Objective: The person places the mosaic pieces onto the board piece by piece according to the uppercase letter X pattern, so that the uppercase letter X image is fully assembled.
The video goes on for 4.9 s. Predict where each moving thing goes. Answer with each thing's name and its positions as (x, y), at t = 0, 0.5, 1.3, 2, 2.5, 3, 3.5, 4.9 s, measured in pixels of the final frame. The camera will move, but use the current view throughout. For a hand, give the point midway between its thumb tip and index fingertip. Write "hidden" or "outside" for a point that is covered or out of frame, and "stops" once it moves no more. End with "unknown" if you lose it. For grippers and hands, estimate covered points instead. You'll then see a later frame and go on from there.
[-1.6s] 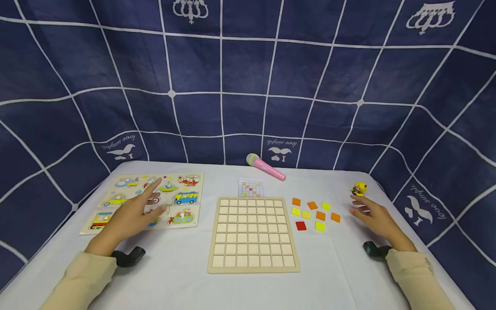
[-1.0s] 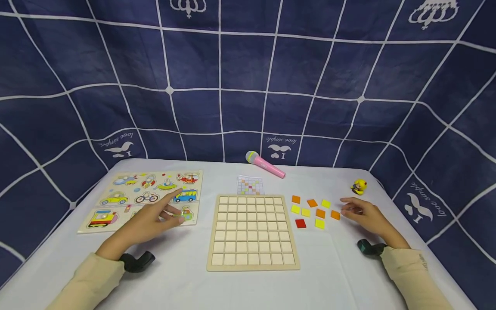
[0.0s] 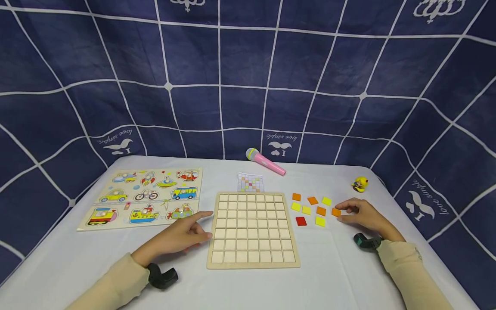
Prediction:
orange square tile: (336, 212) (336, 212) (331, 209) (313, 205) (301, 201) (291, 197) (280, 194) (251, 196)
right hand: (338, 216) (339, 217) (334, 213) (314, 209) (301, 205) (291, 200) (280, 197) (250, 199)

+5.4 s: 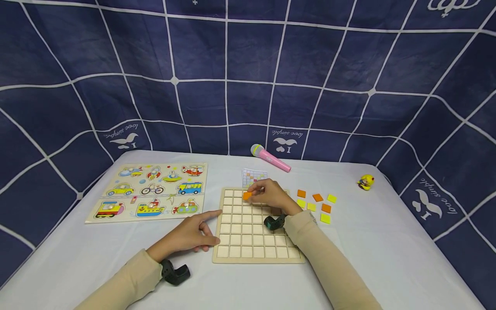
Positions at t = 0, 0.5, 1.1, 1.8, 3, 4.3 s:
orange square tile: (247, 195) (240, 199) stops
right hand: (245, 199) (239, 202) (236, 204) (240, 202) (290, 205) (326, 220)

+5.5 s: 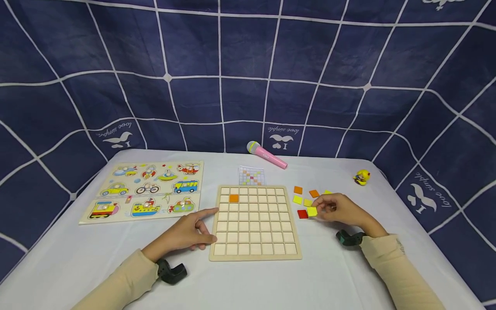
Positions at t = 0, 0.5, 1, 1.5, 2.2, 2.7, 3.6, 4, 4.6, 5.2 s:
yellow square tile: (312, 211) (298, 204) (284, 198) (277, 198) (272, 198) stops
right hand: (315, 215) (301, 208) (287, 202) (278, 200) (273, 201) (273, 202) (298, 201) (319, 203) (323, 205) (323, 210)

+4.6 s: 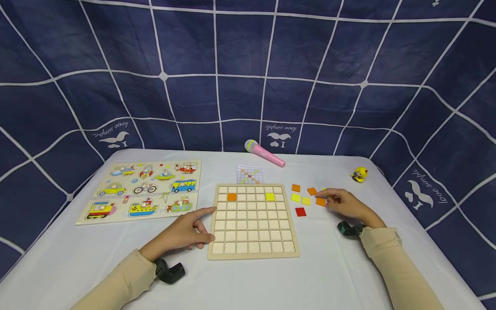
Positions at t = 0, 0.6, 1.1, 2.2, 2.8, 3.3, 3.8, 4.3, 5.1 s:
orange square tile: (321, 201) (318, 203) (316, 202) (290, 205) (268, 199) (254, 201) (244, 204) stops
right hand: (321, 202) (321, 208) (318, 207) (293, 209) (270, 202) (254, 205) (245, 207) stops

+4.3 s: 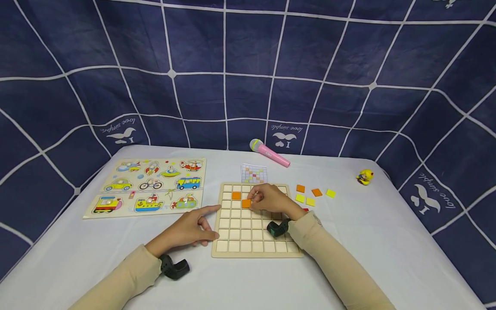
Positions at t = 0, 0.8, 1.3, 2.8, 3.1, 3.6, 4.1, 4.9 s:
yellow square tile: (311, 201) (311, 201) (311, 201) (311, 201) (312, 203) (313, 206) (312, 203) (290, 203)
right hand: (247, 207) (250, 206) (270, 204) (311, 202) (312, 205) (315, 210) (314, 207) (293, 206)

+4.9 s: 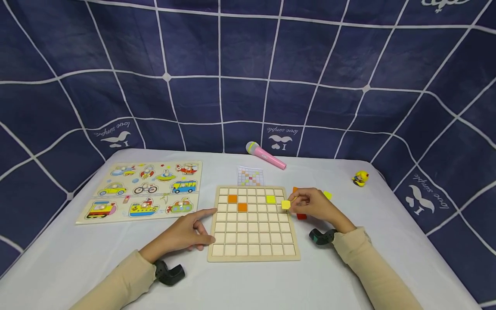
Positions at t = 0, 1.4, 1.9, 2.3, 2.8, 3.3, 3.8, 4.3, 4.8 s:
yellow square tile: (286, 205) (262, 207) stops
right hand: (289, 209) (263, 210) (265, 211) (277, 208) (295, 209) (300, 214) (302, 215) (302, 215) (295, 217)

